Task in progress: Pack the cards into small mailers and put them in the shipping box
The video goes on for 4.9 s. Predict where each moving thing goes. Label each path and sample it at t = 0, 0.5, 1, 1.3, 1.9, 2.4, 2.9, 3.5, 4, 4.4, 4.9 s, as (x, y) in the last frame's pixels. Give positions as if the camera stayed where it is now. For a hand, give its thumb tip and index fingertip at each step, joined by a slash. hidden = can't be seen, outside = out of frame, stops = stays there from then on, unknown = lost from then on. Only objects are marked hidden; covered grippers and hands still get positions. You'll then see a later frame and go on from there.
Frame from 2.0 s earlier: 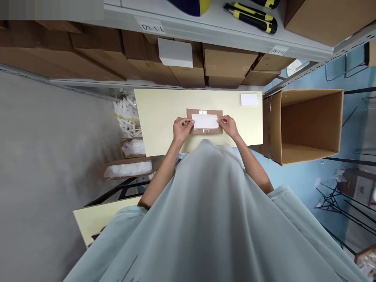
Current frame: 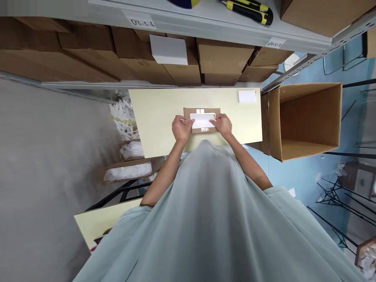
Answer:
small taped cardboard box: (202, 121) (202, 121) (202, 121) (217, 118) (259, 135) (282, 163) (319, 160) (302, 127) (275, 120) (262, 116) (264, 117)
white shipping label: (203, 121) (204, 119) (203, 121) (216, 114) (259, 127) (280, 156) (315, 155) (299, 122) (273, 117) hidden hidden
left hand: (193, 120)/(186, 120) (206, 124)/(204, 113) (190, 127)/(177, 121) (196, 125)/(185, 121) (246, 140)/(238, 135) (264, 172)/(253, 168) (304, 175)/(291, 171) unknown
right hand: (211, 120)/(215, 120) (207, 122)/(205, 111) (218, 128)/(221, 120) (232, 127)/(231, 119) (270, 139)/(266, 130) (290, 180)/(293, 160) (322, 172)/(328, 155) (304, 127)/(302, 125) (276, 121)/(276, 121) (263, 116)/(262, 115) (275, 129)/(273, 128)

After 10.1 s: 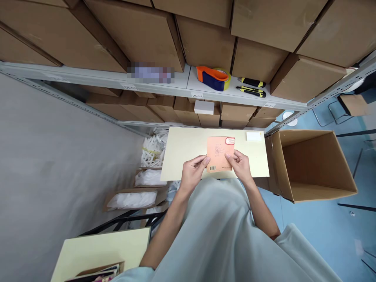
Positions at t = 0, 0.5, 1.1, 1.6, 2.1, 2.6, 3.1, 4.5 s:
small orange picture booklet: (220, 154) (220, 148) (218, 160) (211, 156) (217, 158) (219, 155) (214, 150) (213, 155)
left hand: (211, 157)/(212, 158) (219, 163)/(223, 158) (208, 164)/(207, 160) (207, 164)/(206, 158) (205, 163)/(202, 154) (209, 164)/(210, 163) (211, 166)/(217, 163) (198, 159)/(202, 154)
right hand: (226, 153)/(223, 151) (218, 160)/(214, 155) (227, 161)/(221, 161) (221, 164)/(219, 154) (223, 162)/(217, 159) (224, 156)/(222, 151) (207, 163)/(206, 155) (227, 156)/(224, 149)

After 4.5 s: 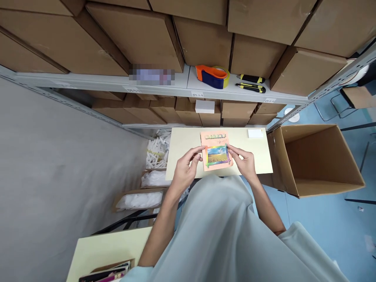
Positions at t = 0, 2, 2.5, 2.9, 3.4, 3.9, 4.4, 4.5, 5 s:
small orange picture booklet: (216, 150) (184, 141) stops
translucent white wrapping sheet: hidden hidden hidden hidden (186, 182) (170, 183) (137, 155) (149, 150) (216, 151)
left hand: (201, 154)/(205, 150) (145, 182)/(145, 179) (156, 197)/(156, 195) (179, 187)/(179, 183) (189, 183)/(188, 179) (175, 184)/(174, 180) (140, 166)/(143, 163) (152, 160)/(158, 159) (216, 160)/(217, 158)
right hand: (229, 151)/(226, 145) (140, 169)/(148, 167) unknown

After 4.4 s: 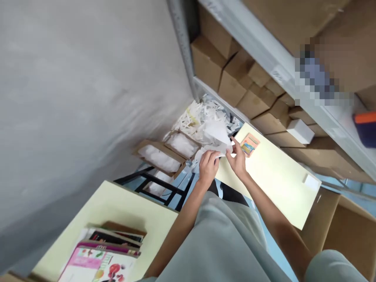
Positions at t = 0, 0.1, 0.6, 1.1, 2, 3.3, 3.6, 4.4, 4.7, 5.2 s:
translucent white wrapping sheet: (216, 139) (231, 144) (265, 172) (269, 174) (274, 175) (281, 181) (273, 178) (270, 177) stops
left hand: (216, 156)/(220, 154) (233, 159)/(238, 160) (266, 184)/(267, 181) (265, 181)/(265, 181) (276, 171)/(274, 161) (276, 164)/(278, 163) (271, 166)/(270, 160) (275, 176)/(271, 163) (267, 165)/(265, 162) (252, 149)/(249, 144)
right hand: (228, 149)/(229, 138) (248, 160)/(245, 150) (272, 190)/(270, 179) (282, 182)/(277, 181) (292, 179)/(293, 171) (307, 190)/(305, 191) (295, 183)/(292, 182) (273, 182)/(279, 177) (273, 181)/(280, 177) (260, 164)/(264, 158)

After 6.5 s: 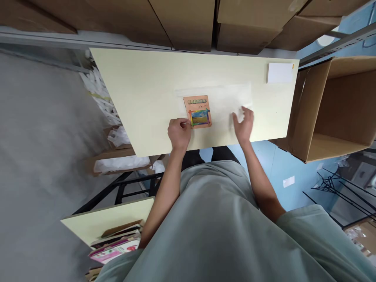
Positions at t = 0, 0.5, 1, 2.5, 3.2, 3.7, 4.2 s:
small orange picture booklet: (198, 112) (198, 111) (193, 105) (198, 108) (201, 108) stops
translucent white wrapping sheet: (219, 108) (221, 107) (184, 110) (198, 106) (202, 106) stops
right hand: (232, 113)/(236, 109) (237, 110)/(236, 114) (184, 129)/(183, 126) (208, 109)/(208, 104) (191, 88)/(199, 86) (186, 93)/(191, 89) (186, 86)/(188, 83)

